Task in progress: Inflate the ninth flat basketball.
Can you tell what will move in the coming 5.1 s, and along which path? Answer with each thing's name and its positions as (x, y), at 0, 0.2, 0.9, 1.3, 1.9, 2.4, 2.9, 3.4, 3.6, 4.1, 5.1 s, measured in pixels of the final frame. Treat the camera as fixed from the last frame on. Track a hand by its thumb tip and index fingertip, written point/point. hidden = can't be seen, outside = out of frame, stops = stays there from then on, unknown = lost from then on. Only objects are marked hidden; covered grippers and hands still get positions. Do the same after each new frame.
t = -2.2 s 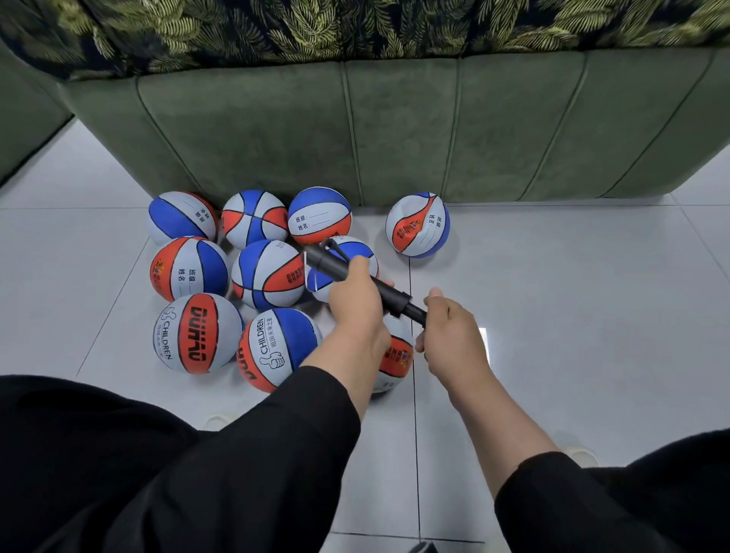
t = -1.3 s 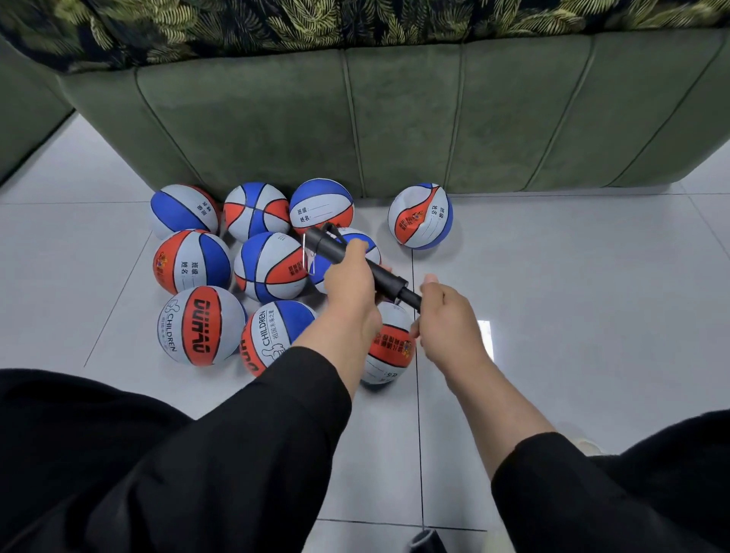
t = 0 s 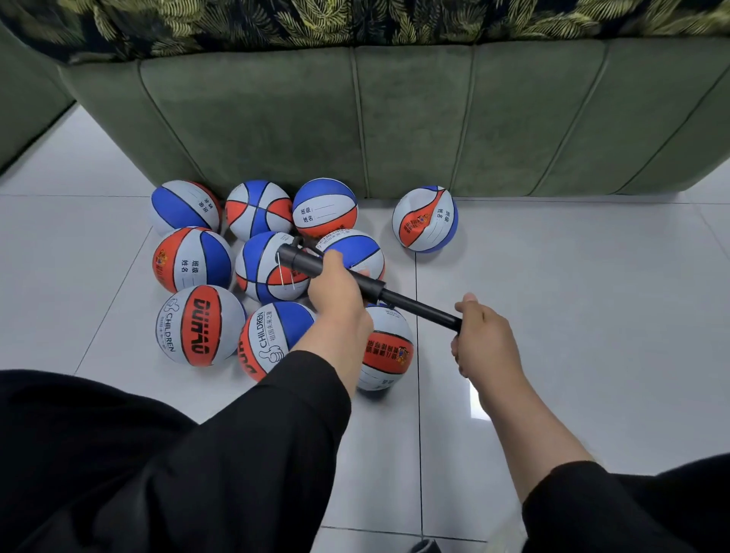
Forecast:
black hand air pump: (356, 283) (365, 290) (358, 281) (385, 290) (353, 280) (383, 297) (368, 290) (385, 286) (364, 280) (381, 293) (387, 293)
left hand: (346, 257)/(349, 264) (356, 265)/(361, 273) (346, 256)/(350, 265) (376, 268)/(382, 275) (341, 253)/(346, 261) (375, 274)/(380, 281) (355, 263)/(359, 272) (378, 263)/(381, 272) (352, 252)/(355, 262) (368, 272)/(373, 278) (373, 271)/(378, 279)
right hand: (471, 295)/(456, 323) (453, 293)/(439, 321) (468, 297)/(452, 322) (444, 292)/(425, 318) (465, 290)/(445, 317) (435, 290)/(416, 314) (461, 297)/(442, 322) (440, 286)/(421, 313) (468, 287)/(450, 316) (438, 290)/(419, 322) (441, 290)/(422, 321)

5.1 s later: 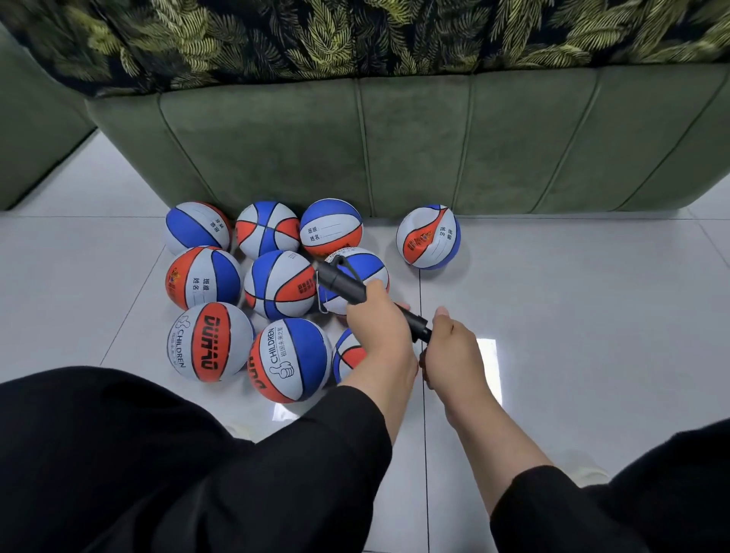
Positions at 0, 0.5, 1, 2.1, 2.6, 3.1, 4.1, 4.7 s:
black hand air pump: (390, 310) (363, 300) (390, 307) (394, 309) (367, 296) (397, 309) (378, 318) (370, 321)
left hand: (377, 289)/(382, 297) (350, 274)/(355, 281) (379, 287)/(384, 294) (383, 287)/(385, 293) (355, 271)/(359, 281) (386, 286)/(391, 291) (364, 290)/(370, 297) (356, 297)/(362, 303)
right hand: (443, 307)/(425, 337) (473, 313)/(458, 344) (442, 306)/(421, 329) (443, 309)/(426, 333) (473, 306)/(458, 334) (447, 304)/(428, 326) (447, 310)/(436, 333) (459, 327)/(441, 350)

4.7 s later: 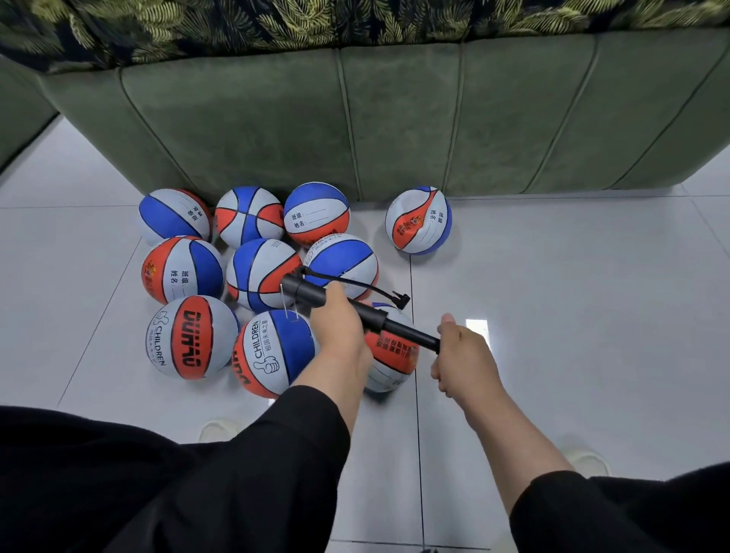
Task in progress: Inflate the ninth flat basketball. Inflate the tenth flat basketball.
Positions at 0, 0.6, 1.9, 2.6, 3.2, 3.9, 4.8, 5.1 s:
black hand air pump: (358, 312) (374, 320) (370, 320) (359, 303) (424, 276) (444, 294) (439, 313) (439, 310)
red, white and blue basketball: (379, 349) (379, 349) (379, 349) (379, 349) (398, 323) (383, 322) (383, 328) (384, 333)
left hand: (343, 288)/(349, 294) (360, 297)/(368, 304) (354, 297)/(360, 303) (334, 261)/(346, 281) (394, 287)/(382, 292) (393, 328)/(375, 290) (411, 335)/(387, 296) (412, 342)/(387, 298)
right hand: (452, 317)/(433, 342) (414, 311)/(407, 326) (423, 313)/(409, 342) (396, 323)/(408, 321) (420, 281)/(422, 287) (426, 301)/(433, 304) (416, 319)/(423, 323) (418, 323)/(424, 321)

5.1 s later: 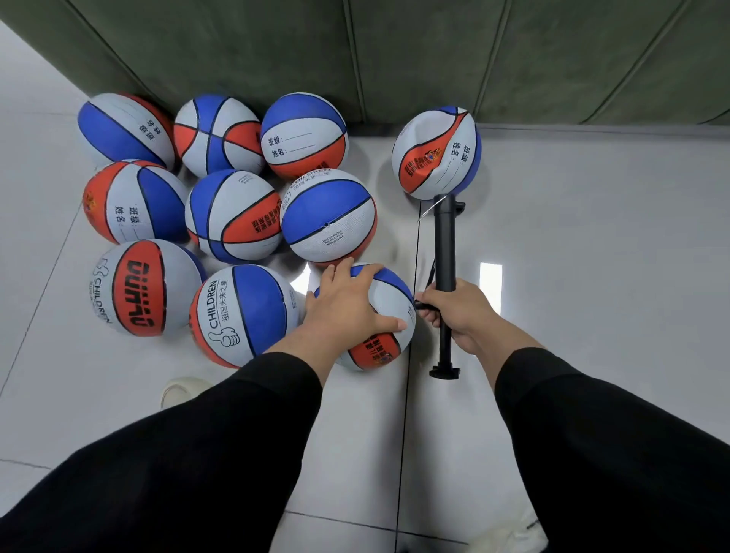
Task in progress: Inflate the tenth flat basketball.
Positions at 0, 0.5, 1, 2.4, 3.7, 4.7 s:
black hand air pump: (446, 283) (445, 285) (498, 203) (554, 175) (527, 100) hidden
red, white and blue basketball: (365, 317) (365, 326) (379, 322) (375, 143) stops
dented red, white and blue basketball: (436, 154) (436, 154) (436, 154) (444, 142) (370, 92) outside
left hand: (405, 322)/(381, 261) (395, 333)/(375, 268) (399, 341)/(368, 264) (431, 157)/(416, 140) (338, 94)/(331, 118) outside
right hand: (417, 297)/(425, 295) (426, 305)/(431, 304) (469, 227)/(478, 224) (519, 188)/(534, 189) (486, 113)/(500, 115) unknown

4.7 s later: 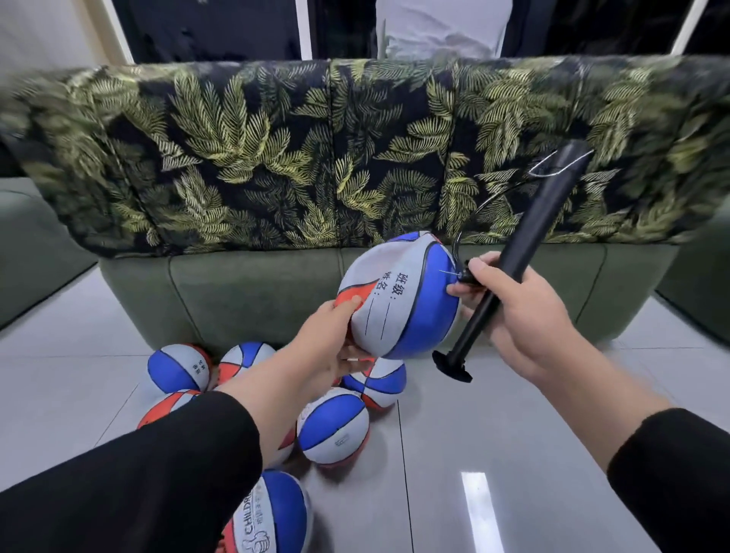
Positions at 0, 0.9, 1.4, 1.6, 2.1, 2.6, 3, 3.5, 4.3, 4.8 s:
black hand air pump: (516, 258) (531, 258) (504, 266) (514, 261) (524, 261) (493, 267) (501, 261) (497, 266) (484, 262) (483, 261)
dented red, white and blue basketball: (399, 296) (433, 308) (417, 311) (422, 307) (438, 321) (413, 328) (426, 318) (416, 310) (413, 332) (411, 332)
left hand: (361, 297)/(363, 307) (419, 317)/(412, 308) (387, 288)/(389, 317) (399, 292)/(398, 311) (433, 338)/(413, 316) (378, 284)/(384, 311) (404, 315)/(402, 316) (423, 315)/(396, 293) (425, 331)/(402, 326) (425, 332)/(397, 327)
right hand: (470, 264)/(479, 263) (488, 265)/(497, 264) (461, 283)/(473, 279) (471, 274)/(483, 272) (483, 266)/(494, 265) (453, 283)/(464, 277) (459, 279)/(471, 274) (454, 281)/(464, 276) (448, 287)/(461, 284) (447, 287)/(460, 283)

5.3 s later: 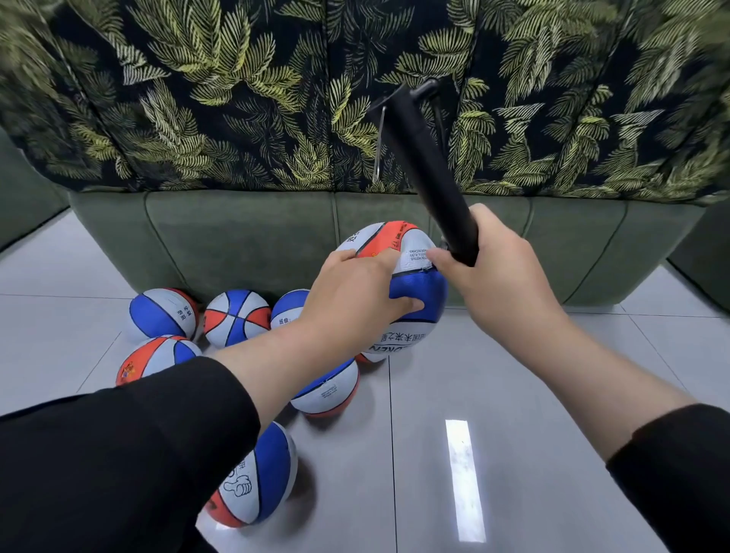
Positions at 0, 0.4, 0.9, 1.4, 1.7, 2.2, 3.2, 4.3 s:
black hand air pump: (452, 214) (448, 229) (466, 230) (467, 229) (456, 253) (478, 323) (435, 426) (377, 426)
dented red, white and blue basketball: (389, 287) (386, 293) (387, 300) (384, 312) (377, 327) (374, 394) (368, 469) (398, 517)
left hand: (420, 290)/(383, 282) (419, 288)/(385, 284) (413, 293)/(385, 281) (414, 301)/(377, 292) (411, 311)/(378, 301) (390, 360)/(356, 361) (359, 434)/(343, 432) (354, 393)/(356, 403)
right hand: (433, 247)/(456, 247) (425, 257)/(447, 260) (433, 261)/(441, 261) (438, 270)/(444, 265) (428, 286)/(435, 279) (451, 310)/(465, 326) (417, 425)/(420, 432) (431, 448)/(433, 467)

